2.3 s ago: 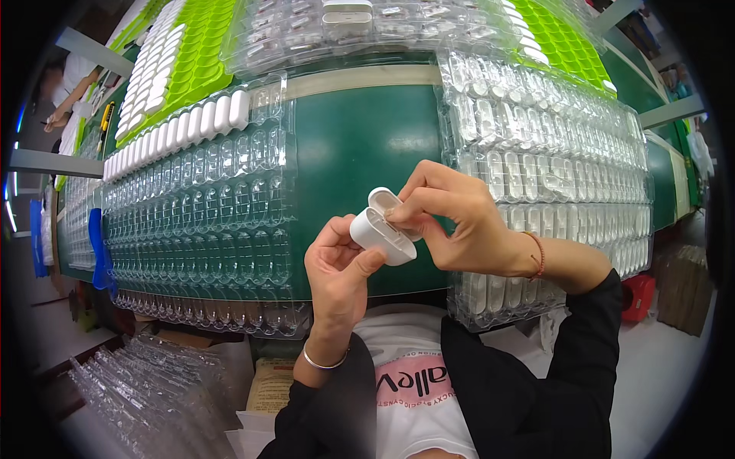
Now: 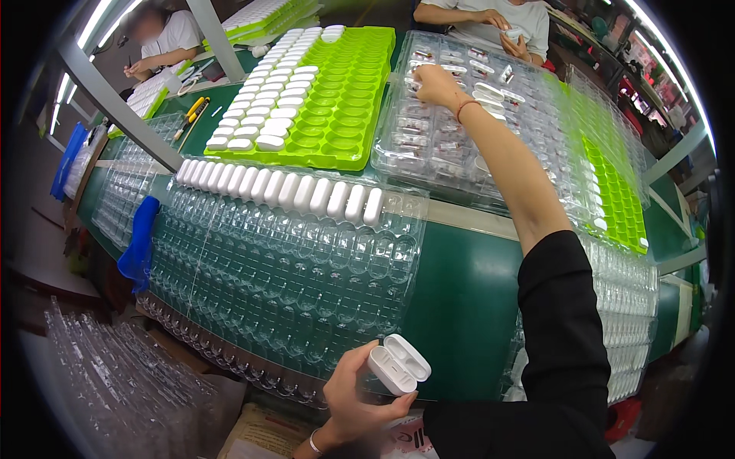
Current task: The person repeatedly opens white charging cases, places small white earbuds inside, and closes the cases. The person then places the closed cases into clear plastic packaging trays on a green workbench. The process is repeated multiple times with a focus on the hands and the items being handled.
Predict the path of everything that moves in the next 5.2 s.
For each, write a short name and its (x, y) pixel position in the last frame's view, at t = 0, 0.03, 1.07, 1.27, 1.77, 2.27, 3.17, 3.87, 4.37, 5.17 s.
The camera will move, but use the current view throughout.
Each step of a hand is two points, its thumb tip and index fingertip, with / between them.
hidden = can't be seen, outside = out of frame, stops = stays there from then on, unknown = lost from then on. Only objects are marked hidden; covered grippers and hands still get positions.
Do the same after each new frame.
white hinged charging case: (397, 366) (396, 366) (448, 389) (455, 388) (459, 386) (472, 384) (462, 374) (466, 378) (475, 380) (445, 396)
white insert with circuit board: (413, 84) (413, 84) (536, 303) (568, 322) (569, 325) (569, 326) (474, 368) (470, 371) (472, 376) hidden
left hand: (409, 392)/(374, 344) (405, 391)/(372, 344) (448, 411)/(428, 363) (450, 412)/(436, 361) (452, 411)/(438, 357) (469, 406)/(461, 359) (461, 383)/(456, 357) (465, 384)/(461, 365) (475, 386)/(462, 369) (435, 407)/(440, 382)
right hand: (421, 90)/(416, 83) (420, 88)/(415, 81) (547, 304)/(542, 301) (570, 321)/(567, 326) (570, 328)/(575, 320) (569, 326)/(574, 318) (482, 377)/(484, 369) (475, 383)/(476, 379) (491, 384)/(461, 387) (456, 404)/(454, 387)

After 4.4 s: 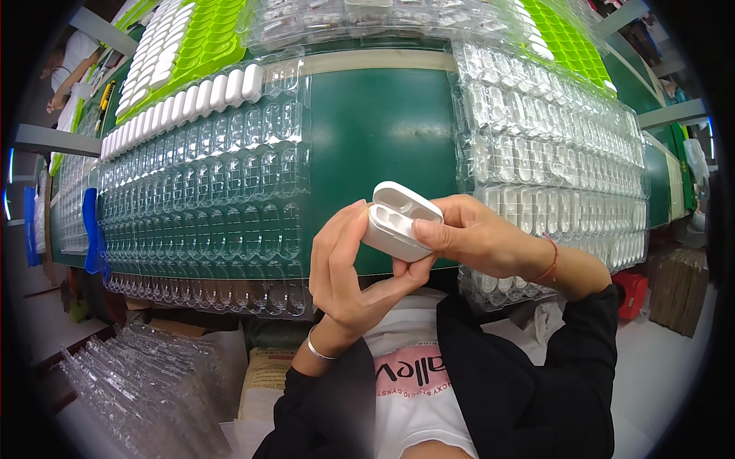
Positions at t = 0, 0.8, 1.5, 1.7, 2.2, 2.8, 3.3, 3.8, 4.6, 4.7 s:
white hinged charging case: (400, 226) (377, 262) (373, 261) (374, 256) (349, 193) (375, 203) (343, 155) (176, 47) (182, 68) (183, 65)
white insert with circuit board: (396, 223) hidden hidden hidden (363, 200) (377, 209) hidden hidden hidden hidden
left hand: (417, 242)/(368, 209) (373, 281)/(367, 244) (348, 278)/(358, 242) (348, 264)/(355, 233) (350, 207)/(359, 208) (339, 188)/(340, 161) (325, 169)/(336, 121) (170, 59)/(174, 42) (172, 80)/(174, 71) (179, 86)/(180, 77)
right hand: (418, 225)/(391, 243) (399, 271)/(388, 248) (402, 262)/(381, 243) (403, 253)/(380, 232) (377, 229)/(364, 202) (387, 228)/(383, 210) (390, 198)/(383, 175) (434, 124)/(428, 109) (430, 123)/(427, 114) (427, 125)/(425, 116)

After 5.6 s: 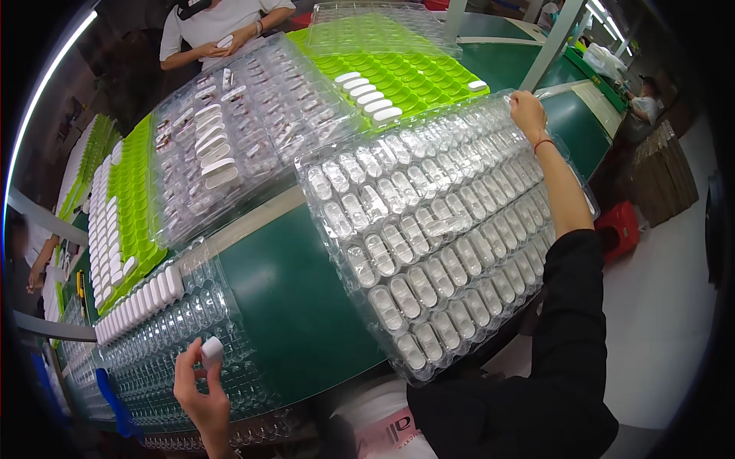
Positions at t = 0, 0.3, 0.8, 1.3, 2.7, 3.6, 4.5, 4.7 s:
white charging case body: (211, 350) (233, 374) (302, 353) (289, 358) (295, 354) (300, 360) (289, 357) (282, 375)
white charging case lid: hidden hidden (349, 203) (291, 333) (292, 332) (292, 336) (281, 336) (272, 355)
left hand: (211, 363)/(200, 341) (240, 389)/(220, 369) (310, 363)/(281, 335) (296, 369)/(268, 343) (309, 364)/(275, 350) (309, 372)/(280, 353) (315, 359)/(256, 349) (307, 378)/(247, 365)
right hand: (511, 102)/(509, 98) (509, 103)/(510, 99) (356, 191)/(340, 194) (300, 336)/(291, 330) (318, 342)/(296, 342) (314, 340)/(303, 344) (305, 365)/(311, 359) (274, 356)/(283, 346)

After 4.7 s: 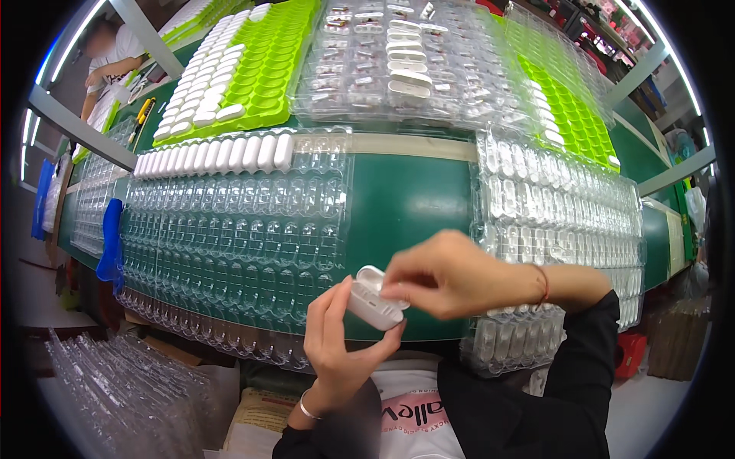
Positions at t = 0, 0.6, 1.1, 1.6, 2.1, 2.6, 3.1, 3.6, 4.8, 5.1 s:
white charging case body: (373, 308) (347, 307) (335, 305) (332, 306) (330, 322) (379, 354) (382, 339) (380, 316) (391, 321) (391, 321)
white charging case lid: (377, 282) (360, 288) (348, 285) (343, 285) (342, 300) (393, 334) (395, 319) (385, 292) (392, 289) (392, 290)
white insert with circuit board: (369, 28) hidden hidden hidden (332, 57) (413, 236) (413, 236) (409, 302) (404, 318) (402, 319)
left hand: (390, 322)/(350, 280) (369, 326)/(326, 279) (363, 323)/(313, 275) (361, 323)/(306, 279) (358, 338)/(300, 295) (400, 364)/(358, 330) (399, 352)/(362, 319) (390, 327)/(362, 296) (400, 326)/(377, 301) (398, 327)/(376, 304)
right hand: (394, 285)/(402, 279) (375, 34)/(373, 29) (376, 22)/(372, 17) (377, 23)/(375, 22) (366, 62)/(356, 59) (437, 240)/(432, 237) (425, 228)/(421, 220) (418, 287)/(415, 282) (410, 309)/(403, 304) (408, 314)/(403, 311)

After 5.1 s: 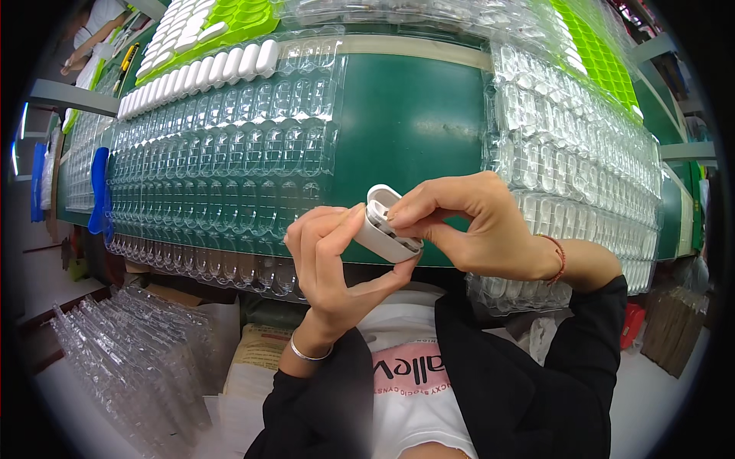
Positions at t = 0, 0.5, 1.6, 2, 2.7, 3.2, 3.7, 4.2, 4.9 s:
white charging case body: (386, 238) (385, 237) (383, 228) (376, 231) (387, 233) (376, 238) (384, 235) (391, 277) (408, 190)
white charging case lid: (387, 199) (384, 195) (382, 189) (375, 191) (401, 201) (365, 212) (379, 222) (388, 293) (385, 160)
white insert with circuit board: (393, 225) (386, 218) (383, 212) (372, 215) (383, 226) (380, 233) hidden hidden (399, 190)
left hand: (395, 248)/(365, 213) (390, 245)/(367, 212) (397, 238)/(365, 207) (403, 239)/(348, 204) (410, 255)/(347, 211) (358, 229)/(364, 213) (379, 242)/(376, 223) (364, 288)/(375, 256) (380, 181)/(391, 220)
right hand: (406, 228)/(400, 223) (413, 226)/(405, 224) (406, 227)/(396, 216) (408, 224)/(394, 208) (393, 240)/(384, 238) (400, 218)/(392, 244) (404, 231)/(393, 221) (408, 284)/(398, 260) (412, 203)/(392, 203)

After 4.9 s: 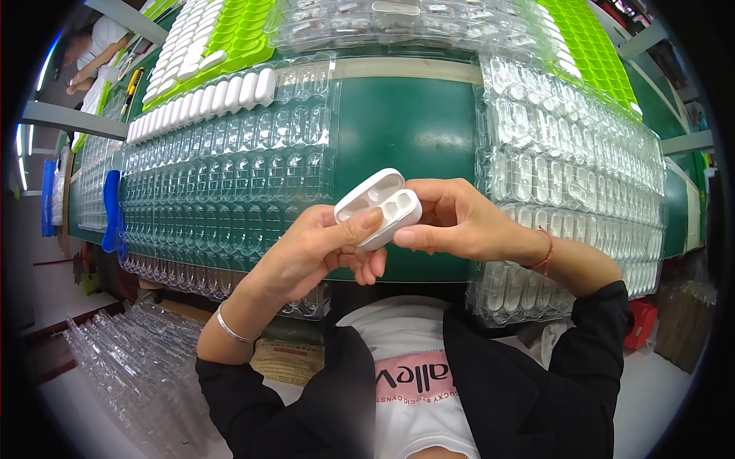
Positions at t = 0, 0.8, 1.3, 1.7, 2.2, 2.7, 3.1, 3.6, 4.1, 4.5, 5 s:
white charging case body: (388, 220) (403, 222) (280, 97) (216, 52) stops
white charging case lid: (367, 193) (390, 213) (281, 88) (216, 47) stops
white charging case body: (265, 86) (265, 86) (265, 86) (265, 86) (265, 86) (248, 87) (314, 228) (388, 238) (375, 215) stops
white charging case lid: hidden hidden hidden hidden hidden hidden (652, 149) (642, 116) (421, 161) (398, 189) (395, 191)
left hand: (370, 207)/(386, 241) (373, 246)/(360, 173) (266, 110)/(274, 85) (205, 59)/(218, 45) (257, 87)/(247, 85) (238, 102)/(234, 79) (304, 237)/(297, 198) (385, 248)/(369, 204) (370, 226)/(365, 191) (370, 226)/(361, 193) (380, 233)/(358, 196)
right hand: (401, 227)/(385, 226) (400, 239)/(401, 221) (454, 153)/(446, 128) (450, 146)/(445, 128) (441, 146)/(439, 133) (600, 114)/(598, 106) (654, 156)/(654, 152) (647, 117)/(642, 115) (434, 165)/(420, 157) (407, 201)/(396, 185) (406, 214)/(394, 192)

